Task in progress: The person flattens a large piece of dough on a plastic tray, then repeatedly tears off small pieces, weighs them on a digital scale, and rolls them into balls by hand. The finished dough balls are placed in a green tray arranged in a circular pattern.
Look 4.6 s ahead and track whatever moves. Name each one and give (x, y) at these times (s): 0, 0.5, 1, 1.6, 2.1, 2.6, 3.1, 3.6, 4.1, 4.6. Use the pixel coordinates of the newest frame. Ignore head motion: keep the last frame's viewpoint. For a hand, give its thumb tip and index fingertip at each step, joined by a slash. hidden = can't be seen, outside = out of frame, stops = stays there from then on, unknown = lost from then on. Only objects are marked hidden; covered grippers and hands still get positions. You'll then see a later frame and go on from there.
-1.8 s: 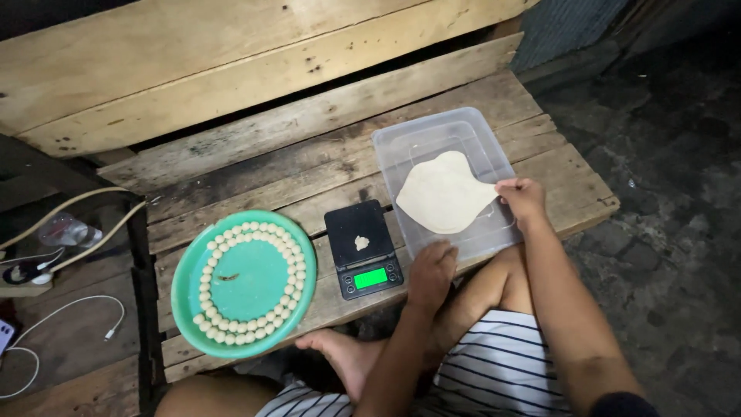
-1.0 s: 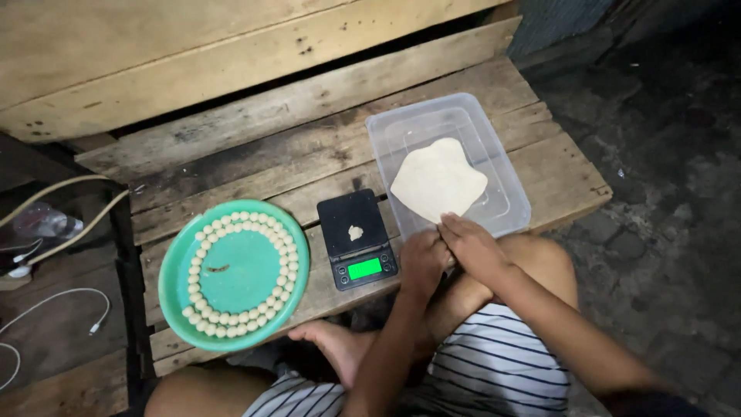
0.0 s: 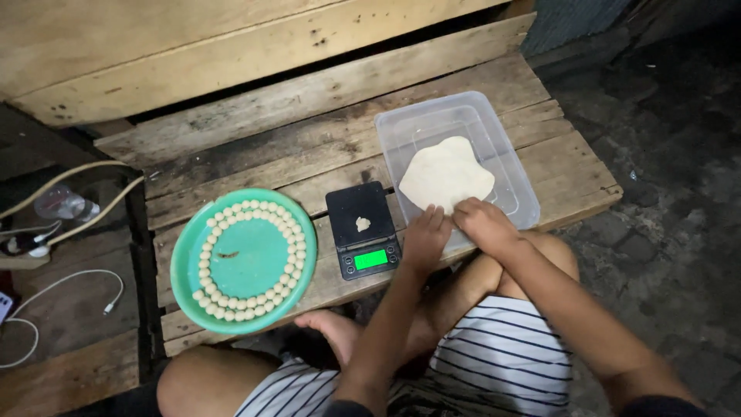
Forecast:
tiny dough scrap: hidden hidden hidden (452, 213) (363, 223) (367, 201) (363, 203) (363, 203) (365, 202) hidden
left hand: (448, 224)/(446, 218) (460, 233)/(456, 212) (469, 227)/(469, 221) (461, 227)/(460, 219) (468, 227)/(468, 199) (467, 225)/(467, 199) (475, 274)/(471, 235) (384, 244)/(381, 237) (359, 202)/(370, 187) (363, 230)/(359, 222)
right hand: (461, 223)/(458, 218) (461, 224)/(465, 225) (466, 225)/(475, 229) (467, 210)/(467, 201) (363, 222)/(363, 209) (371, 212)/(372, 198) (442, 203)/(445, 197) (456, 211)/(459, 203) (475, 202)/(475, 194) (473, 201)/(474, 194)

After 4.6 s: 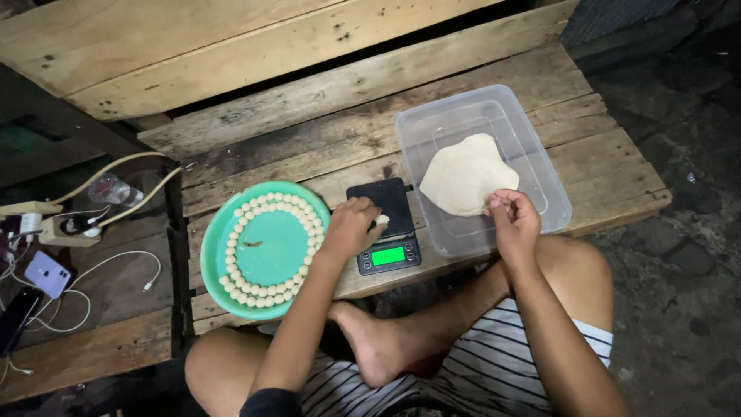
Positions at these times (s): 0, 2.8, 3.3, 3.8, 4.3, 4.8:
small dough ball portion: (381, 220) hidden hidden (304, 302) (214, 274) (215, 274)
left hand: (380, 226)/(377, 217) (418, 324)/(417, 302) (355, 328)/(342, 314) (313, 310)/(308, 299) (220, 267)/(211, 273) (223, 267)/(213, 266)
right hand: (495, 200)/(496, 193) (402, 322)/(416, 270) (370, 319)/(367, 294) (369, 331)/(367, 287) (365, 316)/(362, 283) (364, 315)/(360, 288)

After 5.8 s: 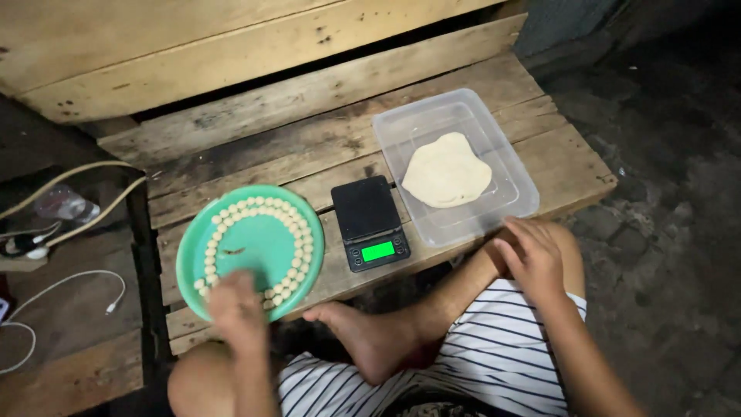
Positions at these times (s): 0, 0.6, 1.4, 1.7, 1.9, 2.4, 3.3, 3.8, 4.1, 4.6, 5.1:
small dough ball portion: hidden hidden hidden hidden (469, 224) (454, 214) (363, 213) stops
left hand: (257, 286)/(244, 276) (472, 241)/(462, 238) (472, 240)/(461, 237) (472, 239)/(461, 235) (471, 238)/(460, 236) (466, 260)/(455, 261) (411, 307)/(404, 304) (412, 305)/(406, 307) (411, 311)/(410, 310) (419, 327)/(421, 317) (464, 240)/(459, 234)
right hand: (496, 240)/(502, 220) (463, 217)/(464, 217) (463, 210)/(463, 209) (465, 226)/(471, 228) (471, 230)/(478, 234) (461, 220)/(464, 188) (366, 212)/(364, 185) (444, 214)/(461, 197) (470, 209)/(469, 209) (471, 206)/(470, 203) (479, 212)/(482, 211)

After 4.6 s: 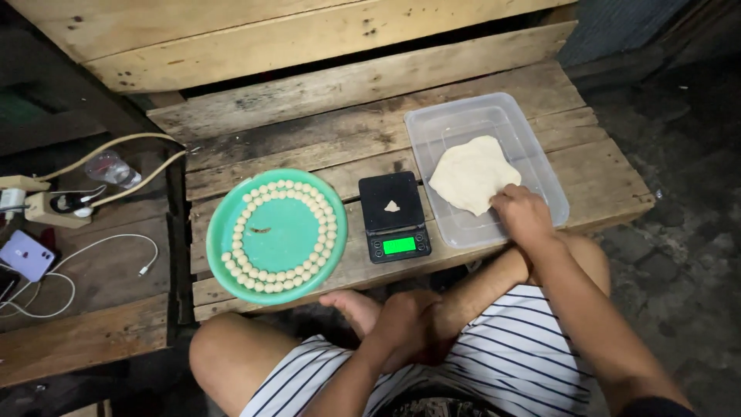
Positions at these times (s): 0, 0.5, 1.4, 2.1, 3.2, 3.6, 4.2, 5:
left hand: (439, 325)/(441, 316) (490, 245)/(485, 238) (435, 325)/(436, 320) (438, 321)/(432, 318) (434, 298)/(427, 314) (431, 299)/(431, 306) (436, 302)/(435, 307) (437, 305)/(434, 309)
right hand: (500, 212)/(500, 208) (508, 218)/(511, 217) (399, 201)/(396, 205) (481, 202)/(481, 193) (474, 214)/(478, 208) (482, 211)/(483, 208) (418, 209)/(412, 209) (493, 200)/(496, 202)

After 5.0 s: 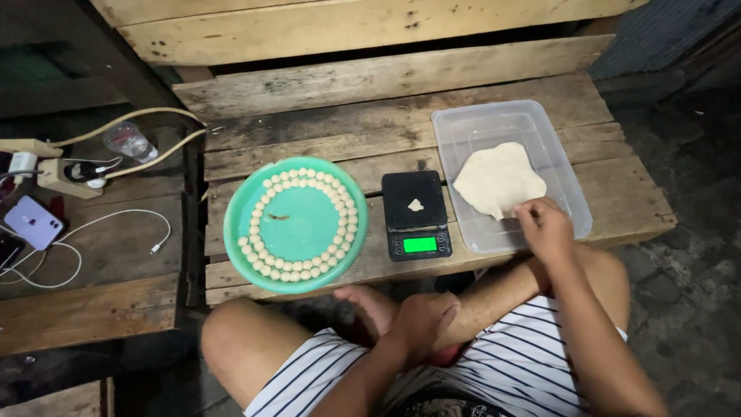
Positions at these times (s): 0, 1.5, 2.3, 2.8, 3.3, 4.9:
left hand: (456, 310)/(451, 314) (456, 299)/(455, 298) (452, 302)/(454, 300) (448, 292)/(443, 305) (444, 294)/(442, 275) (471, 329)/(483, 336)
right hand: (518, 209)/(520, 211) (506, 222)/(503, 222) (417, 205)/(415, 207) (455, 230)/(452, 233) (474, 276)/(456, 257) (475, 326)/(502, 276)

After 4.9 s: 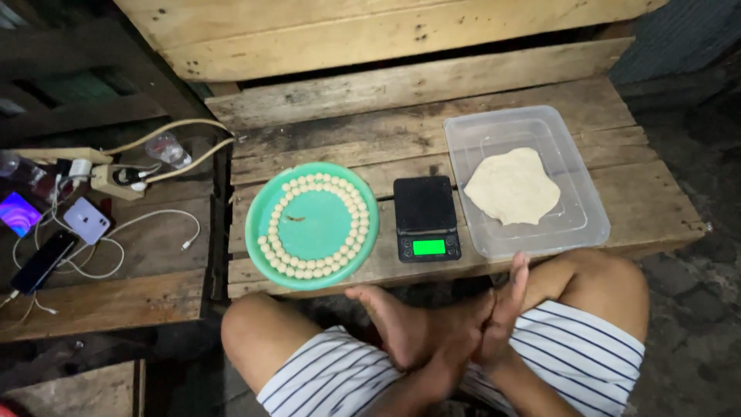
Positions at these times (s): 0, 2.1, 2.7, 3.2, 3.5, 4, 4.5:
left hand: (469, 333)/(482, 341) (429, 309)/(444, 306) (424, 305)/(426, 292) (409, 291)/(413, 297) (309, 250)/(303, 258) (264, 231)/(261, 230) (269, 235)/(259, 220)
right hand: (472, 330)/(502, 282) (428, 318)/(433, 280) (458, 277)/(471, 276) (467, 269)/(462, 272) (460, 270)/(449, 291) (440, 275)/(437, 277) (469, 261)/(466, 261)

